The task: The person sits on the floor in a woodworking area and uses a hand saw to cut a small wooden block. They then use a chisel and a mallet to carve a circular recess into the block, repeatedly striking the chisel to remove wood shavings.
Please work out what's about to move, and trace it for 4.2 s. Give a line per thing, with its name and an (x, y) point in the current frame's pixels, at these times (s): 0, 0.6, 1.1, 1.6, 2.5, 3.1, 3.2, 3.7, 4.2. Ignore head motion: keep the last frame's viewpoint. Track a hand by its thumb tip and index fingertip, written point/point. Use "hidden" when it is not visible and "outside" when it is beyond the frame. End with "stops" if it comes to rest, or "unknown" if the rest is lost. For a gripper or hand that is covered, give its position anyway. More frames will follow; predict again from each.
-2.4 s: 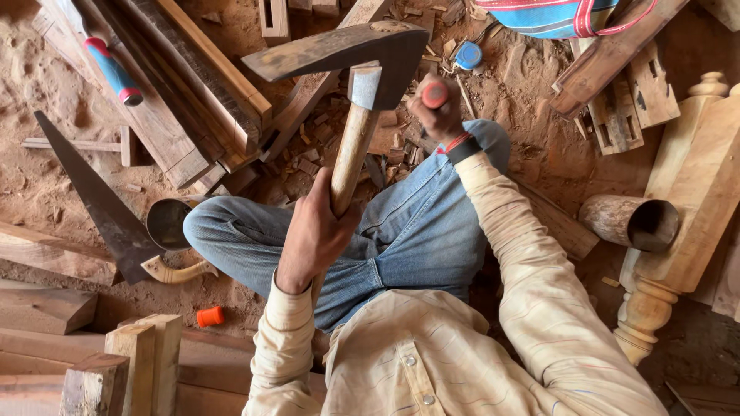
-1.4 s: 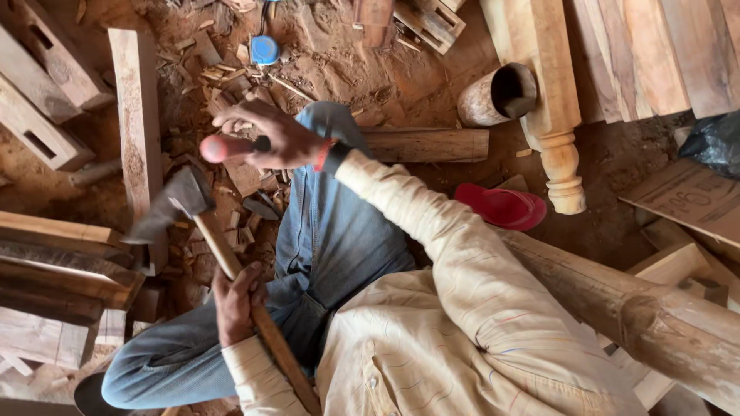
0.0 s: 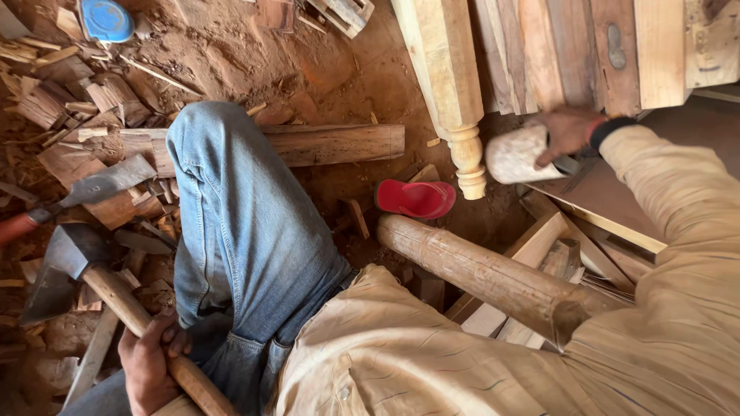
adze with wooden handle: (113, 295) (123, 276) (123, 239) (134, 230) (142, 227) (143, 225) (140, 225) (142, 224) (147, 239)
short hollow cylindrical tube: (526, 154) (511, 134) hidden hidden hidden hidden hidden hidden hidden
long wooden beam with tenon end: (295, 144) (295, 144) (295, 144) (295, 144) (338, 136) (156, 76) (156, 75) (166, 100) (135, 149)
left hand: (167, 317)/(163, 314) (184, 291)/(170, 296) (174, 245)/(168, 245) (178, 240)/(165, 241) (183, 232)/(155, 238) (184, 231)/(156, 238) (184, 231)/(156, 237) (187, 231)/(158, 236) (184, 243)/(161, 251)
right hand: (538, 170)/(531, 127) (503, 149)/(514, 111) (347, 109)/(341, 78) (379, 150)/(363, 140) (254, 98)/(254, 83) (251, 94)/(249, 77) (262, 98)/(261, 82) (248, 111)/(244, 94) (112, 28)/outside

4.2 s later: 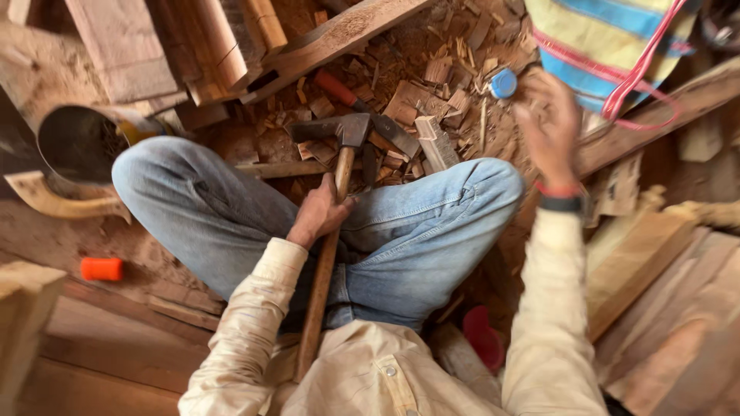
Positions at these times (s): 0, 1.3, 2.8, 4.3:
adze with wooden handle: (343, 171) (376, 166) (427, 153) (290, 146)
wide chisel with red handle: (363, 109) (477, 123) hidden (435, 98)
left hand: (355, 199)/(334, 183) (385, 208)/(366, 171) (413, 190)/(408, 152) (370, 119)/(342, 120)
right hand: (518, 109)/(538, 71) (441, 118)/(450, 121) (425, 124)/(425, 104) (397, 92)/(391, 69)

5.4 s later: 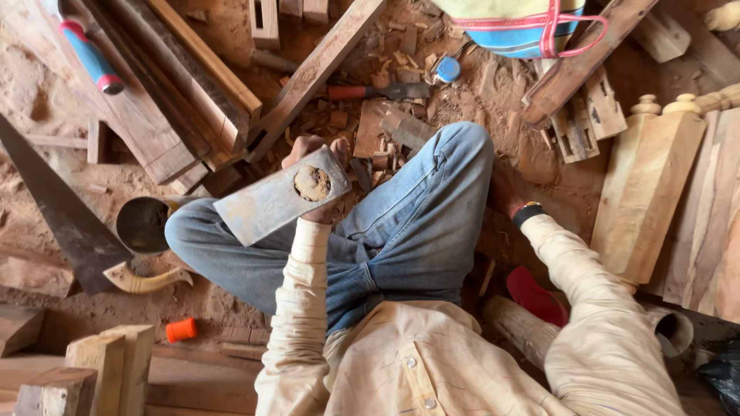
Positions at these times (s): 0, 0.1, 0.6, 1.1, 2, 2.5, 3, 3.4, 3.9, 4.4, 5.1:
adze with wooden handle: (303, 188) (305, 191) (324, 194) (308, 183) (279, 198) (296, 190) (307, 157) (300, 143) (371, 154) (395, 124) (416, 108)
wide chisel with red handle: (376, 91) (376, 91) (376, 91) (376, 91) (376, 91) (368, 92) (435, 70) (431, 89) hidden hidden (417, 96)
left hand: (343, 138)/(326, 149) (344, 139)/(327, 151) (362, 148)/(342, 150) (347, 134)/(328, 141) (330, 139)/(312, 146) (348, 128)/(327, 137) (353, 120)/(328, 117) (350, 120)/(317, 104) (387, 182)/(362, 139) (386, 156)/(377, 127) (400, 153)/(390, 125)
right hand: (476, 183)/(476, 165) (473, 184)/(473, 165) (466, 171)/(467, 148) (467, 184)/(463, 165) (460, 94)/(457, 78) (362, 93)/(354, 81) (430, 74)/(430, 65) (404, 90)/(418, 90) (380, 106)/(392, 103) (402, 93)/(415, 86) (399, 101)/(415, 83)

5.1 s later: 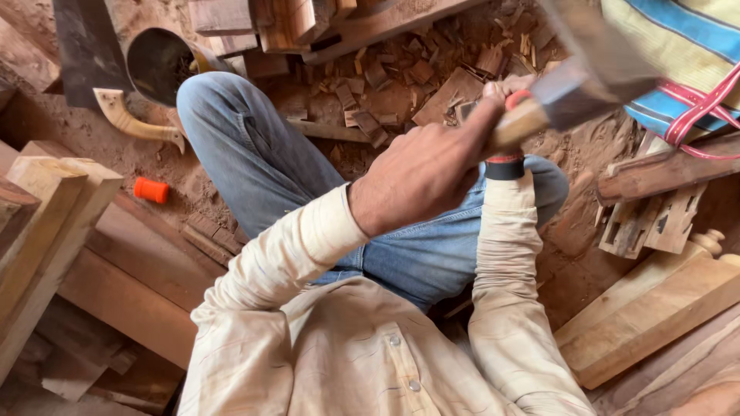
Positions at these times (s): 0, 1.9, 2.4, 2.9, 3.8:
adze with wooden handle: (518, 122) (503, 88) (479, 90) (478, 94) (477, 101)
left hand: (468, 157)/(479, 123) (468, 133)/(486, 81) (459, 125)/(472, 59) (454, 128)/(468, 64) (447, 144)/(453, 93)
right hand: (493, 92)/(521, 83) (475, 56)/(483, 58) unknown

